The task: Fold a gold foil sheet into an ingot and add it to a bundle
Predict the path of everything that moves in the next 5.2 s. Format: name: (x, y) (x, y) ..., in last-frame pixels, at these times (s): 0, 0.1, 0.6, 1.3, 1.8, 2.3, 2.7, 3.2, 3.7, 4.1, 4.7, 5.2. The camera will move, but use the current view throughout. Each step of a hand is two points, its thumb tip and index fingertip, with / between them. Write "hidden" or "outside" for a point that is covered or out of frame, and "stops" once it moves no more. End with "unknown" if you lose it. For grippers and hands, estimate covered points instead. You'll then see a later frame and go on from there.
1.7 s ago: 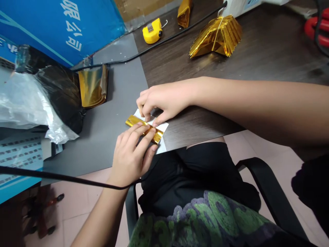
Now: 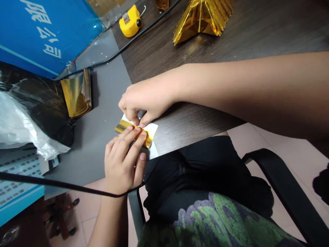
left hand: (142, 153)/(147, 133) (143, 152)/(146, 133) (144, 151)/(146, 133) (143, 152)/(146, 134) (143, 152)/(147, 133) (143, 152)/(147, 133) (143, 152)/(148, 132) (143, 151)/(149, 133) (144, 150)/(148, 137) (144, 152)/(147, 139) (150, 162)/(145, 142) (154, 164)/(146, 147)
right hand: (141, 125)/(139, 125) (140, 124)/(137, 125) (141, 124)/(136, 125) (141, 126)/(136, 125) (141, 126)/(137, 126) (141, 125)/(137, 125) (141, 126)/(137, 126) (140, 124)/(140, 125) (128, 123)/(121, 131) (129, 129)/(125, 133) (130, 133)/(126, 134) (141, 140)/(125, 133)

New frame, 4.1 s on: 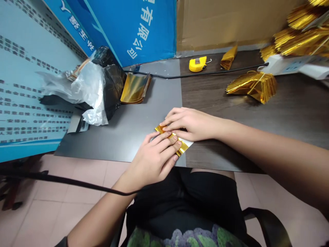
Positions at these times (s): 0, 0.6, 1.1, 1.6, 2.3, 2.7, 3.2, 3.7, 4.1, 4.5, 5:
gold foil sheet with white back: (174, 139) (173, 139) (172, 138) (172, 137) (172, 139) (172, 139) (172, 139) (172, 143) (172, 148) (163, 141) (168, 140)
left hand: (176, 155)/(181, 146) (178, 166)/(178, 148) (179, 169)/(177, 152) (178, 172)/(179, 155) (165, 149)/(159, 133) (178, 168)/(174, 149) (185, 189)/(190, 183) (172, 167)/(172, 148) (171, 167)/(172, 151) (154, 145)/(159, 138) (161, 134)/(155, 131)
right hand: (171, 132)/(163, 132) (170, 135)/(163, 134) (176, 144)/(163, 133) (180, 146)/(161, 132) (180, 149)/(161, 133) (179, 149)/(161, 133) (179, 150)/(160, 132) (182, 154)/(160, 135) (175, 152)/(164, 143) (169, 144)/(176, 140) (170, 140)/(183, 137)

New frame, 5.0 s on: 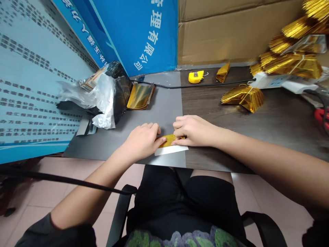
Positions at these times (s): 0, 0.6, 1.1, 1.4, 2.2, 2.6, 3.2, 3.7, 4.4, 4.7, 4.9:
gold foil sheet with white back: (170, 143) (177, 131) stops
left hand: (164, 137)/(158, 135) (172, 121)/(171, 119) (171, 120)/(170, 118) (172, 121)/(171, 118) (172, 122)/(170, 120) (170, 122)/(167, 121) (167, 125)/(170, 123) (165, 128)/(172, 124) (164, 138)/(171, 126) stops
right hand: (172, 143)/(183, 140) (181, 131)/(180, 130) (179, 132)/(179, 132) stops

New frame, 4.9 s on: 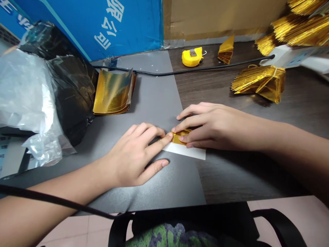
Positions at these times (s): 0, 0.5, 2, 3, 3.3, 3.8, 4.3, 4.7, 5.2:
left hand: (166, 162)/(172, 138) (169, 169)/(172, 139) (161, 145)/(162, 143) (161, 145)/(160, 145) (162, 145)/(160, 145) (161, 144)/(161, 136) (161, 145)/(163, 138) (161, 144)/(159, 143) (159, 143)/(158, 145)
right hand: (186, 145)/(183, 145) (189, 145)/(182, 143) (186, 155)/(179, 150) (177, 147)/(172, 147) (178, 144)/(172, 147) (178, 144)/(168, 145) (178, 143)/(170, 146) (178, 144)/(169, 147) (177, 149)/(169, 149)

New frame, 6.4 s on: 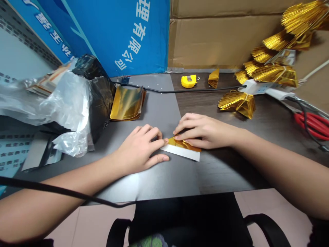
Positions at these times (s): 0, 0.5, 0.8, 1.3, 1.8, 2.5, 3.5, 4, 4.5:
gold foil sheet with white back: (180, 147) (168, 156) (166, 154) (168, 171) (166, 178) (164, 179) (164, 177) (164, 175) (165, 174)
left hand: (169, 159)/(165, 144) (169, 159)/(170, 139) (166, 157)/(162, 150) (176, 204)/(174, 194) (167, 193)/(163, 194) (162, 195)/(157, 198) (161, 188)/(158, 200) (160, 187)/(158, 200) (160, 186)/(158, 199)
right hand: (186, 138)/(176, 140) (178, 154)/(171, 154) (179, 155)/(169, 153) (179, 173)/(172, 169) (180, 179)/(176, 191) (171, 186)/(176, 188) (170, 183)/(181, 186) stops

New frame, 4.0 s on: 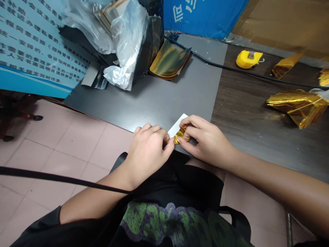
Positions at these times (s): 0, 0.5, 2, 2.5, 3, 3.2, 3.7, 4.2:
gold foil sheet with white back: (177, 131) (178, 131) (180, 131) (181, 131) (181, 130) (180, 130) (181, 125) (180, 125)
left hand: (169, 138)/(164, 146) (170, 138)/(164, 146) (177, 147)/(175, 139) (177, 147)/(175, 139) (174, 149)/(175, 138) (171, 150)/(176, 135) (166, 148)/(173, 134) (164, 146)/(170, 133)
right hand: (180, 137)/(190, 144) (181, 138)/(189, 144) (190, 144)/(194, 148) (192, 149)/(184, 150) (190, 152)/(177, 147) (190, 152)/(177, 145) (190, 148)/(178, 136) (189, 146)/(178, 136)

